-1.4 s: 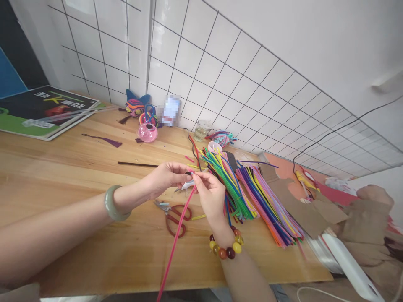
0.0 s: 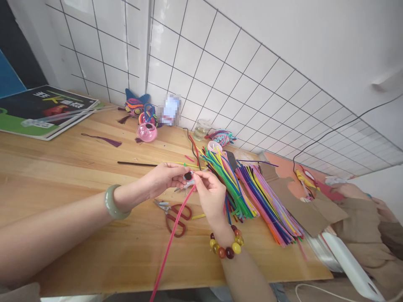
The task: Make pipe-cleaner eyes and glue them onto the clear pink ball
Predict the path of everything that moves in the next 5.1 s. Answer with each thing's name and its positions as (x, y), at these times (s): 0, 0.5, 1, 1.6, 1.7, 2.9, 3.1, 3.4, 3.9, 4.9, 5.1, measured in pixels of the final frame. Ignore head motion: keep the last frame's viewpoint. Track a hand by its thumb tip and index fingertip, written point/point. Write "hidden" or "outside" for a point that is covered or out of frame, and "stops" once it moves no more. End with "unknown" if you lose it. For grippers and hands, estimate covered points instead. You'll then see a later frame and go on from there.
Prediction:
long pink-red pipe cleaner: (171, 241) (168, 241) (166, 240) (163, 241) (162, 241) (161, 239) (161, 238) (161, 238) (160, 238) (119, 248) (114, 243)
black and white pipe-cleaner eye: (188, 175) (189, 175) (190, 177) (189, 175) (188, 175) (186, 172) (185, 172) (185, 172) (185, 173) (181, 155) (181, 155)
left hand: (190, 170)/(193, 175) (191, 171)/(192, 176) (194, 175)/(196, 175) (191, 169)/(194, 177) (191, 169)/(193, 177) (189, 168)/(189, 172) (189, 168)/(188, 171) (189, 167)/(189, 171) (189, 168)/(189, 172) (182, 155)/(179, 153) (183, 155)/(180, 153)
right hand: (196, 175)/(194, 174) (197, 175)/(194, 171) (197, 175)/(194, 171) (196, 176)/(192, 171) (196, 176)/(191, 172) (195, 176)/(192, 171) (194, 175)/(191, 170) (193, 175)/(190, 171) (193, 176)/(191, 171) (170, 193)/(167, 189) (199, 176)/(195, 173)

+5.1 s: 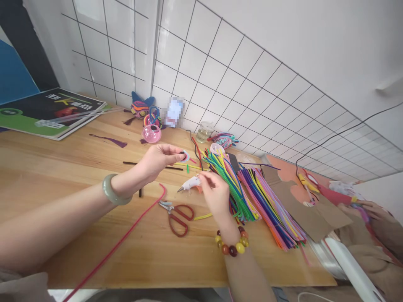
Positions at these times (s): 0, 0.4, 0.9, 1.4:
black and white pipe-cleaner eye: (185, 156) (184, 157) (177, 148) (183, 156)
white hot glue gun: (194, 182) (194, 182) (215, 163) (218, 165)
left hand: (187, 157)/(184, 154) (186, 157)/(184, 155) (181, 150)/(177, 138) (187, 158)/(183, 143)
right hand: (202, 177)/(198, 174) (199, 182)/(202, 191) (216, 171)/(216, 166) (218, 175)/(220, 171)

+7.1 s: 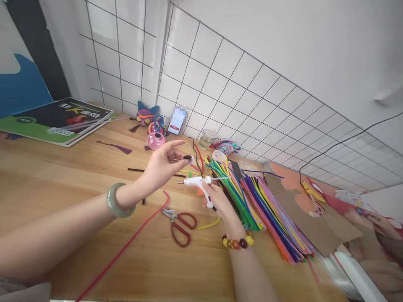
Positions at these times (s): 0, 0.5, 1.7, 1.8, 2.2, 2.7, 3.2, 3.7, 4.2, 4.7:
long pink-red pipe cleaner: (128, 244) (128, 244) (179, 242) stops
black and white pipe-cleaner eye: (188, 158) (188, 157) (198, 185) (198, 185) (198, 184) (198, 184) (198, 185) (198, 186) (198, 189) (198, 190)
left hand: (191, 161)/(187, 143) (191, 160)/(187, 141) (201, 189)/(199, 170) (201, 189)/(199, 170) (201, 188)/(199, 170) (202, 189)/(200, 171) (202, 189)/(199, 171) (202, 190)/(198, 172) (203, 186)/(203, 183) (203, 186)/(200, 188)
right hand: (203, 183)/(202, 192) (173, 195)/(174, 202) (211, 190)/(206, 185) (210, 190)/(204, 185) (210, 192)/(203, 185) (208, 192)/(200, 186) (209, 192)/(201, 186) (209, 193)/(201, 187) stops

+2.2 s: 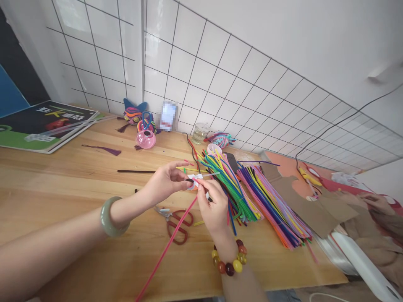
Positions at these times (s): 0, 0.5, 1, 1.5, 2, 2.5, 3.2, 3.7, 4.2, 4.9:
left hand: (193, 184)/(191, 165) (194, 185)/(192, 166) (194, 185)/(191, 166) (194, 186)/(191, 168) (194, 182)/(196, 179) (195, 182)/(193, 184) (193, 182)/(190, 161) (192, 185)/(189, 159) (192, 185)/(189, 160) (193, 181)/(191, 163)

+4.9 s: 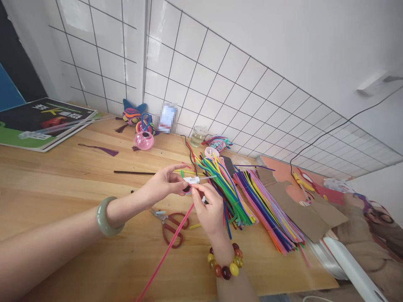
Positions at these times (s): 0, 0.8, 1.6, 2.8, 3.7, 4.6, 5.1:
long pink-red pipe cleaner: (171, 243) (170, 247) (170, 247) (170, 247) (167, 254) (168, 255) (172, 252)

